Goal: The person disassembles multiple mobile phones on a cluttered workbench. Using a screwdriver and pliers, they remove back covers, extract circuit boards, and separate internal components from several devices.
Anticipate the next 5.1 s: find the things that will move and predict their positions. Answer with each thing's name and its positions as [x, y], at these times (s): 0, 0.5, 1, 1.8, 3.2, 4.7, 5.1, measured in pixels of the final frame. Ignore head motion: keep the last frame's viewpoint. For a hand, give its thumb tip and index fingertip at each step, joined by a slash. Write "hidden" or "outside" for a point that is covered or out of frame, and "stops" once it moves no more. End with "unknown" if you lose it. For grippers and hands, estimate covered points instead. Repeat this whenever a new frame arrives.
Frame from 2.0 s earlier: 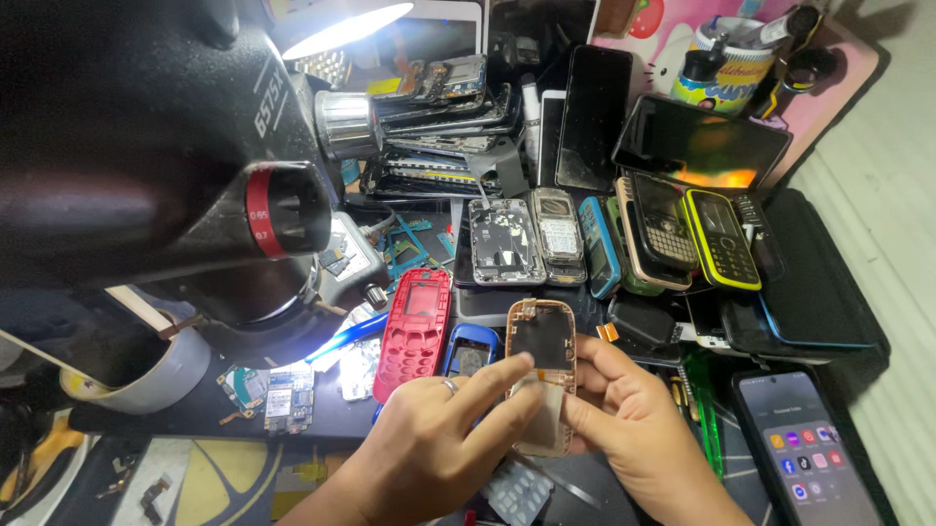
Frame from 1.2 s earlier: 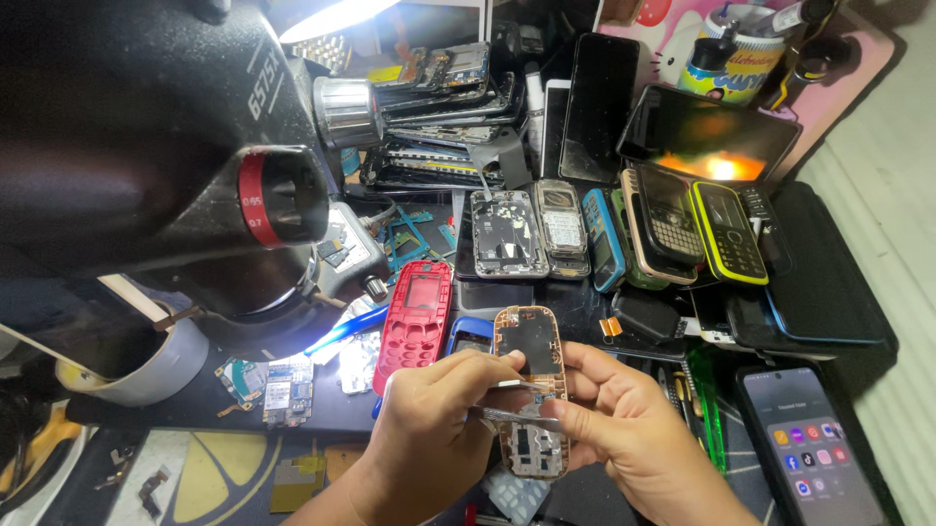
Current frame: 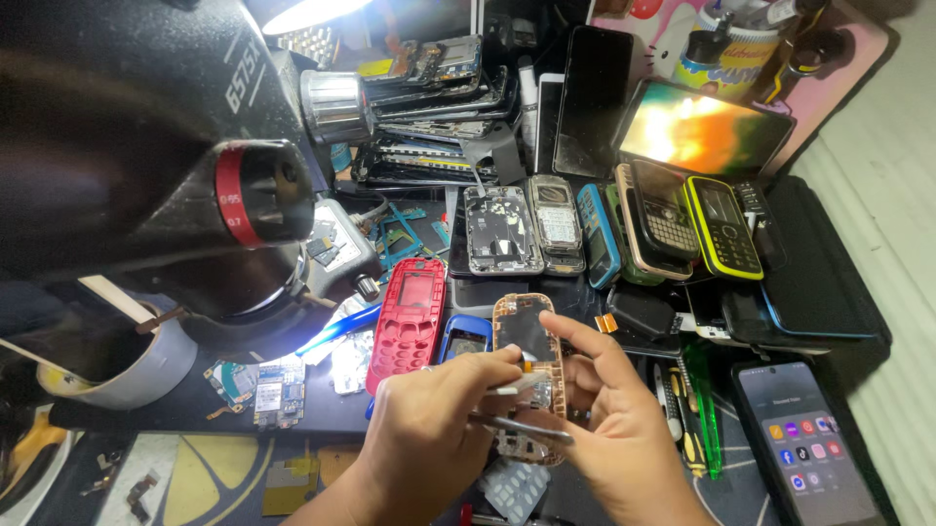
rose-gold phone housing: [529, 374] [536, 367] [548, 371] [584, 343] [530, 380] [541, 372] [529, 381]
small LCD screen: [512, 389] [505, 380] [517, 396] [441, 330] [401, 323] stops
metal pry tool: [519, 428] [487, 406] [519, 440] hidden [425, 487] [538, 383] [488, 343]
black pad with round speaker: [525, 329] [534, 323] [532, 342] [582, 305] [525, 337] [532, 325] [523, 334]
phone circuit board with flex cable: [531, 427] [533, 418] [560, 422] [589, 385] [534, 426] [556, 422] [532, 429]
left hand: [476, 405]/[507, 358] [467, 407]/[503, 367] [508, 406]/[522, 388] [453, 342]/[429, 306] [511, 490]/[503, 398] [538, 417]/[534, 393] [495, 387]/[505, 364]
right hand: [526, 421]/[548, 318] [534, 412]/[549, 335] [531, 404]/[547, 363] [569, 372]/[607, 303] [554, 386]/[534, 332] [569, 376]/[551, 321] [553, 393]/[542, 328]

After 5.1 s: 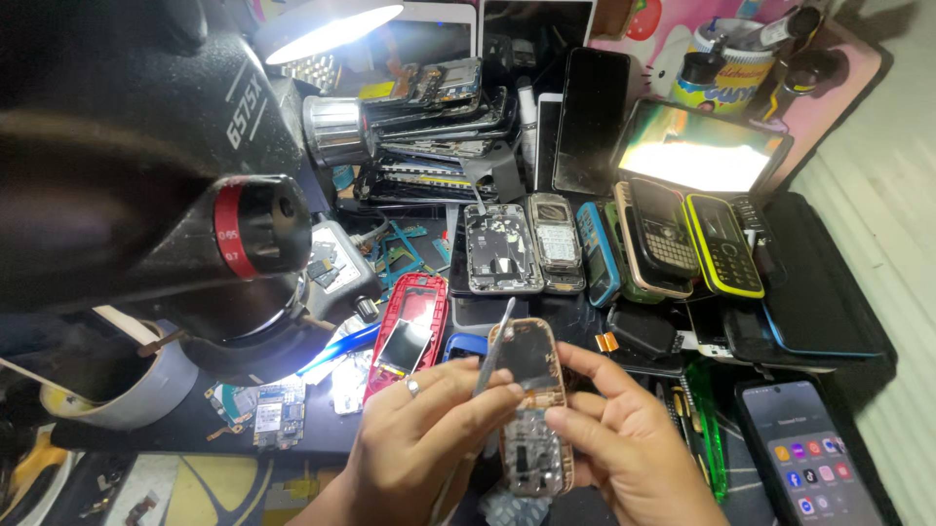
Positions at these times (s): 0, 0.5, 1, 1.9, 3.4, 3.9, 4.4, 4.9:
rose-gold phone housing: [531, 402] [513, 419] [515, 419] [514, 409] [523, 417] [522, 424] [531, 431] [530, 442]
metal pry tool: [490, 365] [504, 393] [510, 398] [522, 401] [505, 401] [500, 397] [474, 428] [421, 399]
black pad with round speaker: [525, 354] [503, 361] [501, 362] [505, 363] [514, 369] [510, 374] [507, 376] [495, 388]
phone circuit board with flex cable: [534, 450] [517, 467] [520, 471] [531, 481] [529, 473] [526, 477] [532, 482] [543, 491]
left hand: [497, 410]/[507, 388] [505, 438]/[517, 415] [507, 450]/[519, 418] [525, 460]/[523, 428] [507, 458]/[512, 424] [501, 446]/[501, 433] [497, 439]/[486, 422] [466, 419]/[453, 388]
right hand: [555, 414]/[545, 348] [535, 435]/[533, 369] [537, 434]/[528, 361] [541, 438]/[535, 359] [544, 434]/[535, 358] [539, 446]/[534, 368] [537, 446]/[534, 360] [548, 459]/[530, 388]

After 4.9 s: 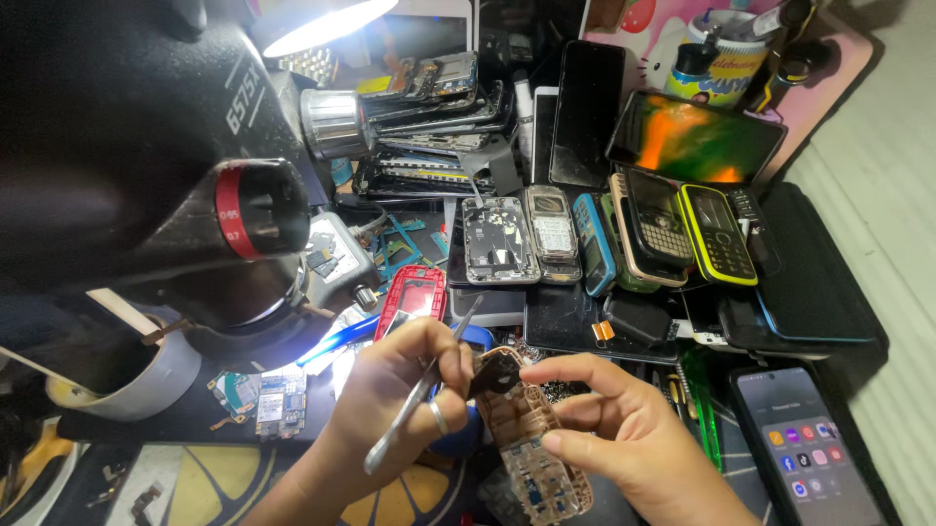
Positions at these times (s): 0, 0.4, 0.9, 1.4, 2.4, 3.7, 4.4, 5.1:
rose-gold phone housing: [529, 430] [537, 419] [553, 400] [558, 390] [568, 375] [597, 360] [558, 385] [555, 389]
metal pry tool: [421, 387] [395, 364] [407, 367] [418, 367] [389, 386] [474, 400] [516, 406] [432, 401]
black pad with round speaker: [494, 376] [471, 350] [482, 332] [484, 336] [449, 344] hidden hidden hidden
phone circuit board with flex cable: [543, 478] [550, 470] [563, 445] [570, 432] [546, 410] [589, 406] [570, 444] [549, 408]
left hand: [466, 406]/[452, 376] [440, 373]/[424, 355] [452, 361]/[454, 343] [485, 365]/[464, 347] [419, 364]/[421, 359] [502, 402]/[500, 387] [519, 464]/[519, 439] [492, 402]/[462, 403]
right hand: [547, 446]/[529, 377] [557, 426]/[534, 355] [577, 406]/[557, 346] [582, 411]/[564, 355] [589, 383]/[578, 322] [589, 387]/[595, 340] [560, 423]/[564, 358] [578, 386]/[560, 359]

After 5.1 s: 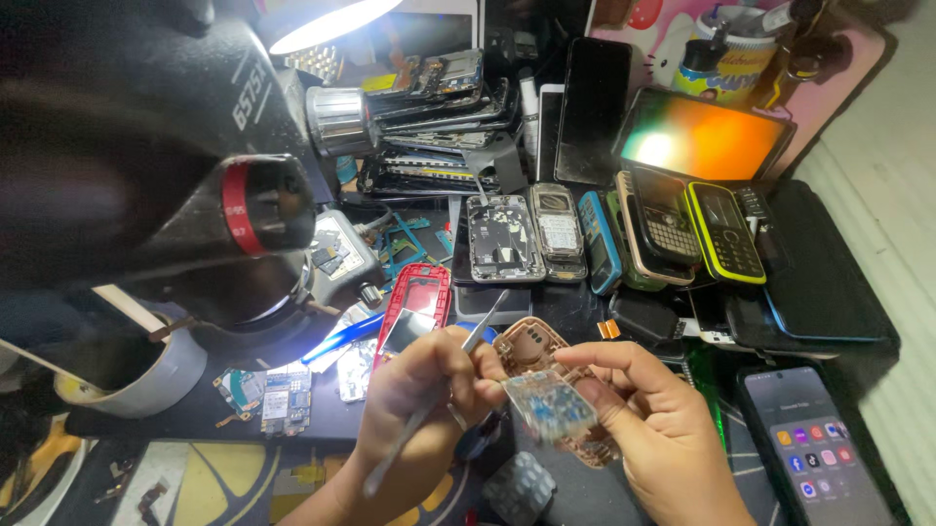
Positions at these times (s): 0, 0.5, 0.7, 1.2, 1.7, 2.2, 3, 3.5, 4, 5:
rose-gold phone housing: [556, 387] [544, 398] [554, 423] [554, 428] [548, 437] [555, 455] [548, 461] [547, 461] [545, 461] [547, 444]
metal pry tool: [433, 397] [498, 400] [477, 415] [470, 407] [465, 410] [466, 416] [477, 416] [477, 416] [476, 417] [458, 408]
phone circuit board with flex cable: [550, 405] [549, 442] [555, 454] [557, 437] [556, 438] [566, 416] [572, 421] [572, 424] [571, 423] [541, 424]
left hand: [492, 398]/[463, 399] [517, 450]/[504, 439] [505, 432]/[496, 438] [509, 407]/[494, 406] [516, 402]/[496, 410] [518, 399]/[495, 407] [517, 404]/[501, 401] [518, 399]/[499, 409] [517, 399]/[499, 408] [502, 390]/[484, 403]
right hand: [579, 384]/[560, 357] [568, 406]/[574, 339] [554, 435]/[527, 390] [553, 425]/[536, 379] [566, 421]/[552, 399] [547, 419]/[531, 392] [536, 412]/[537, 400] [547, 416]/[533, 404] [540, 419]/[534, 398] [577, 386]/[566, 380]

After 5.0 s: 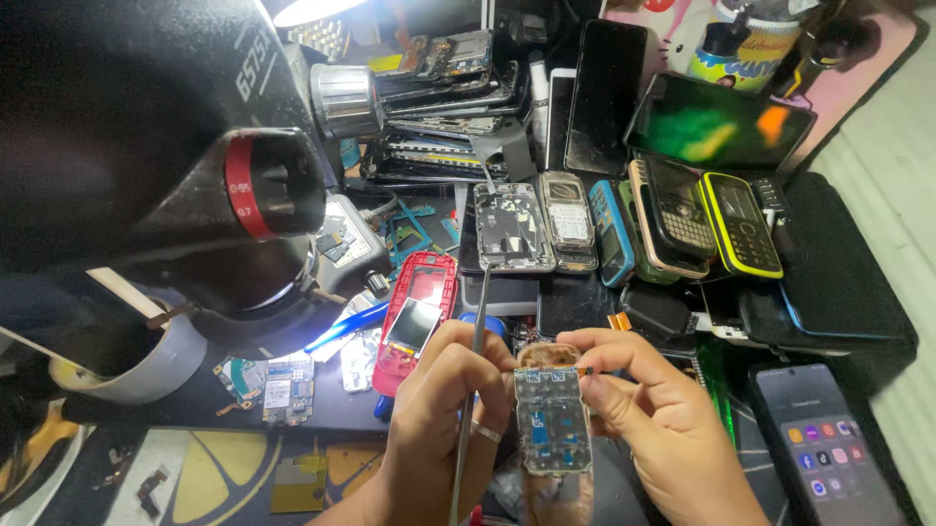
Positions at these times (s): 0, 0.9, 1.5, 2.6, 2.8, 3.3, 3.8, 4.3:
rose-gold phone housing: [557, 438] [588, 410] [416, 302] [416, 318] [416, 318] [416, 318] [416, 318] [414, 309]
metal pry tool: [468, 402] [378, 385] [301, 387] [508, 400] [510, 400] hidden hidden hidden
phone circuit board with flex cable: [553, 419] [463, 401] [407, 433] [549, 413] [570, 421] [645, 390] [680, 380] [671, 394]
red phone front cover: [417, 328] [417, 328] [417, 328] [417, 328] [417, 328] [417, 328] [417, 328] [441, 316]
left hand: [513, 384]/[496, 397] [422, 385]/[413, 367] [378, 401]/[358, 413] [521, 437]/[516, 430] [528, 423]/[533, 406] outside/[523, 516] outside/[511, 509] [460, 363]/[413, 319]
right hand: [589, 380]/[576, 374] [609, 371]/[580, 354] [424, 289]/[415, 258] [575, 376]/[578, 353] [575, 373]/[568, 348] [658, 335]/[650, 299] [701, 326]/[706, 309] [696, 329]/[694, 322]

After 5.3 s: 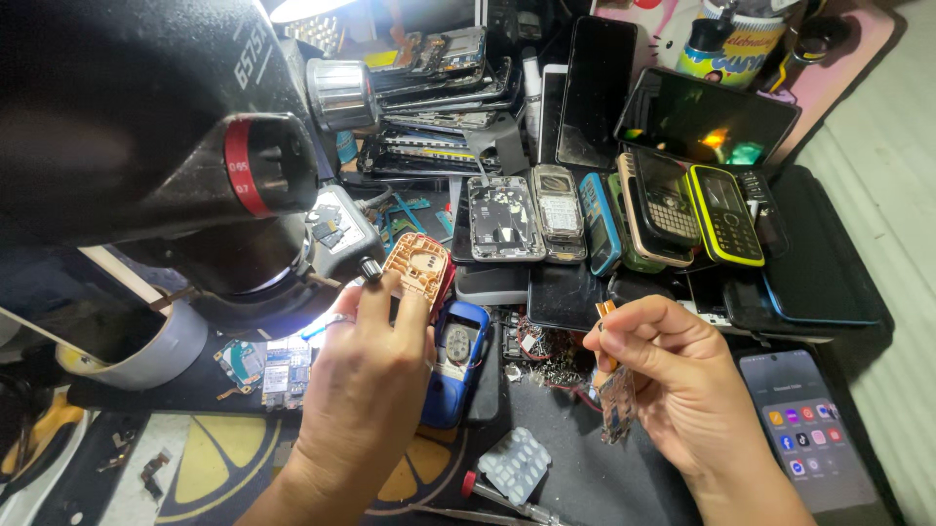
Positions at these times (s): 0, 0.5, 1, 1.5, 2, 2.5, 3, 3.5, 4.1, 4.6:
rose-gold phone housing: [409, 285] [405, 291] [403, 387] [369, 482] [377, 471] stops
red phone front cover: [439, 292] [434, 290] [428, 401] [382, 503] [386, 488] stops
blue-handled cutting pliers: [322, 326] [322, 326] [322, 326] [322, 326] [322, 326] [322, 326] [322, 326] [421, 307] [415, 307] [635, 282]
left hand: [428, 334]/[416, 299] [408, 339]/[409, 295] [394, 457]/[364, 434] outside/[316, 520] [377, 456]/[344, 446] [414, 314]/[414, 308] [414, 275]/[424, 258] [406, 358]/[380, 337] [414, 360]/[391, 298] [509, 350]/[506, 332]
right hand: [618, 334]/[615, 326] [630, 328]/[628, 313] [626, 333]/[621, 318] [637, 327]/[633, 316] [622, 343]/[618, 327] [615, 344]/[611, 333] [616, 345]/[615, 334] [614, 345]/[606, 335] [613, 352]/[610, 336] [620, 341]/[606, 313]

